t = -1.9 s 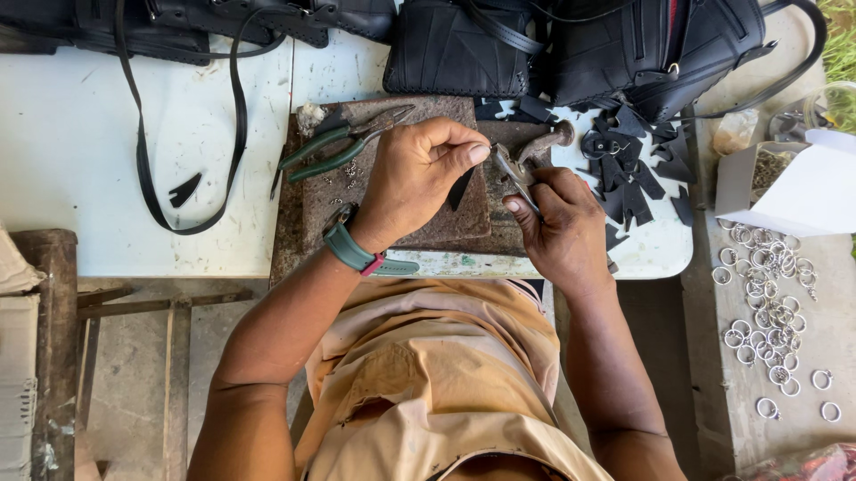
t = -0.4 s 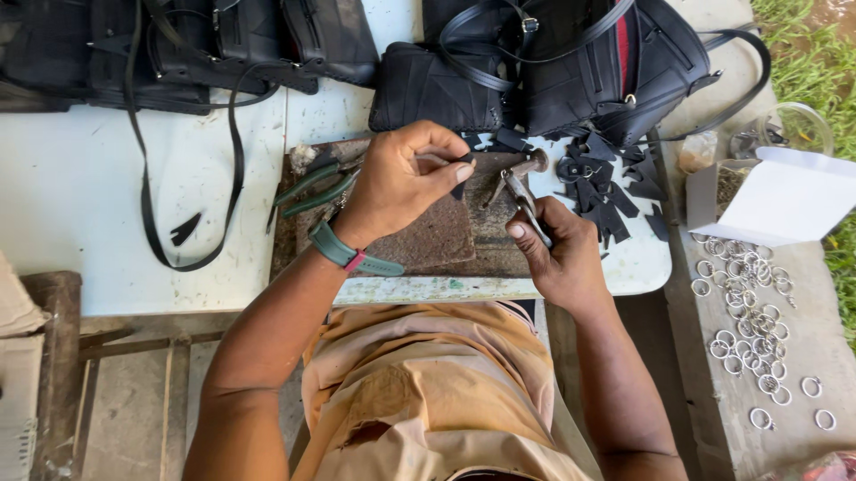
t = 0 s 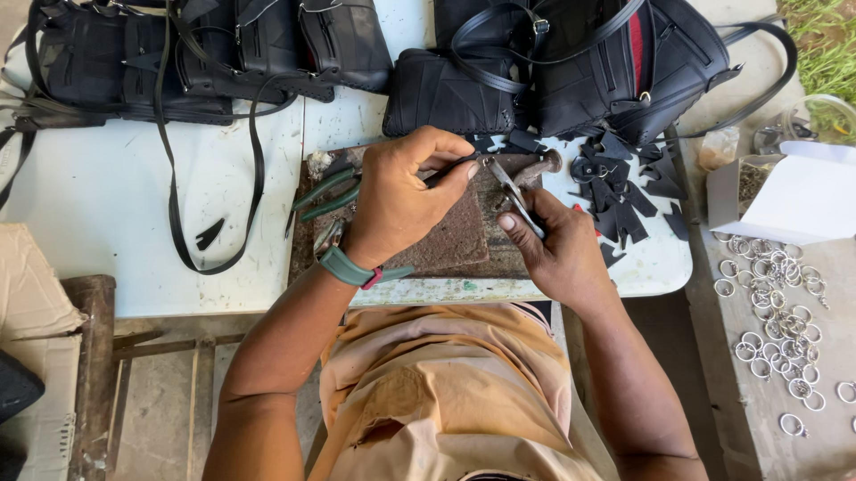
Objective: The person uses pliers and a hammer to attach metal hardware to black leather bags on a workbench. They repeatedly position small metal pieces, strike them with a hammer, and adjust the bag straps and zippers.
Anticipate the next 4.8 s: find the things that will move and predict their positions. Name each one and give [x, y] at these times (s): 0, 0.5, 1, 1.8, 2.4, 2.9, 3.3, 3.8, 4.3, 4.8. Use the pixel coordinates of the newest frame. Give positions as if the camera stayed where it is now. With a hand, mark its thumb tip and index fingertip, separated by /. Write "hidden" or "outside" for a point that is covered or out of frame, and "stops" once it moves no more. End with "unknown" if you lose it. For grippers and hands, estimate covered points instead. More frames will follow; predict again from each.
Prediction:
metal slip-joint pliers: [511, 191] [509, 190] [511, 195] [532, 193] [541, 185] [539, 198] [527, 202] [518, 204] [498, 185] [483, 171]
black leather zipper pull tab with ring: [448, 170] [470, 160] [470, 198] [492, 192] [504, 183] [502, 193] [490, 200] [481, 205] [460, 183] [449, 168]
small black leather bag with strap: [452, 96] [452, 96] [452, 96] [452, 96] [455, 99] [453, 146] [441, 152] [446, 155] [459, 154] [459, 160]
left hand: [473, 165]/[464, 150] [467, 162]/[466, 151] [489, 185]/[487, 162] [435, 76]/[412, 28] [451, 54]/[440, 27] [425, 119]/[427, 79] [424, 78]/[413, 66] [445, 117]/[420, 102] [437, 124]/[441, 119] [445, 138]/[446, 129]
right hand: [502, 218]/[512, 211] [499, 214]/[515, 208] [496, 209]/[514, 214] [515, 196]/[529, 213] [523, 189]/[534, 205] [523, 202]/[537, 218] [512, 209]/[527, 223] [504, 213]/[520, 225] [490, 200]/[503, 203] [480, 190]/[498, 193]

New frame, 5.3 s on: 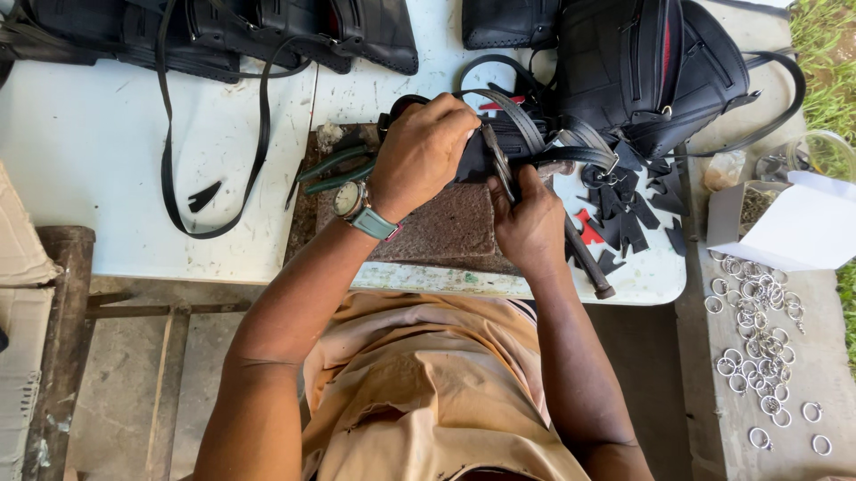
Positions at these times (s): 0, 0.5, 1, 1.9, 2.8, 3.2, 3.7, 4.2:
metal slip-joint pliers: [499, 159] [491, 164] [592, 166] [605, 105] [577, 206] [576, 207] [578, 207] [565, 205]
small black leather bag with strap: [475, 150] [480, 151] [514, 163] [520, 214] [510, 221] [511, 221] [515, 221] [517, 214]
left hand: [473, 130]/[474, 123] [473, 133]/[471, 128] [494, 150]/[498, 150] [512, 197]/[515, 192] [503, 201]/[517, 196] [512, 200]/[523, 193] [515, 202]/[527, 194] [517, 190]/[519, 181]
right hand: [492, 179]/[511, 188] [480, 188]/[492, 197] [592, 207]/[573, 191] [560, 173]/[584, 141] [588, 240]/[615, 241] [592, 238]/[615, 239] [594, 238]/[617, 237] [569, 231]/[598, 237]

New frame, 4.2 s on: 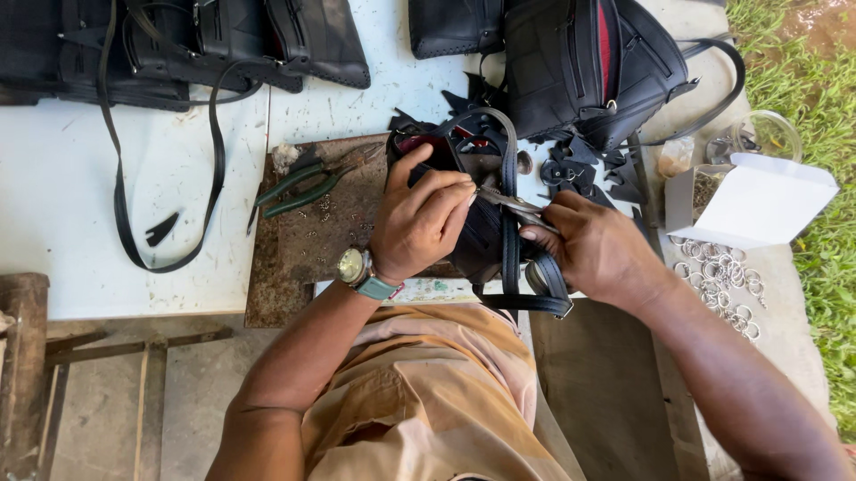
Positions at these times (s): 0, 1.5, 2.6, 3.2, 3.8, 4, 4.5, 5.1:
metal slip-joint pliers: [519, 207] [532, 183] [535, 184] [517, 174] [517, 178] [515, 169] [517, 188] [561, 124]
small black leather bag with strap: [473, 220] [472, 224] [465, 221] [460, 213] [463, 226] [459, 223] [458, 227] [429, 196]
left hand: [470, 198]/[470, 189] [470, 195]/[468, 192] [463, 192]/[461, 192] [457, 188]/[453, 188] [458, 192]/[452, 192] [451, 188]/[448, 189] [453, 205]/[448, 204] [410, 180]/[404, 180]
right hand: [525, 233]/[555, 235] [564, 186]/[558, 164] [571, 176]/[564, 158] [560, 176]/[560, 164] [561, 172]/[585, 178] [551, 162]/[569, 163] [568, 182]/[570, 170] [551, 147]/[573, 157]

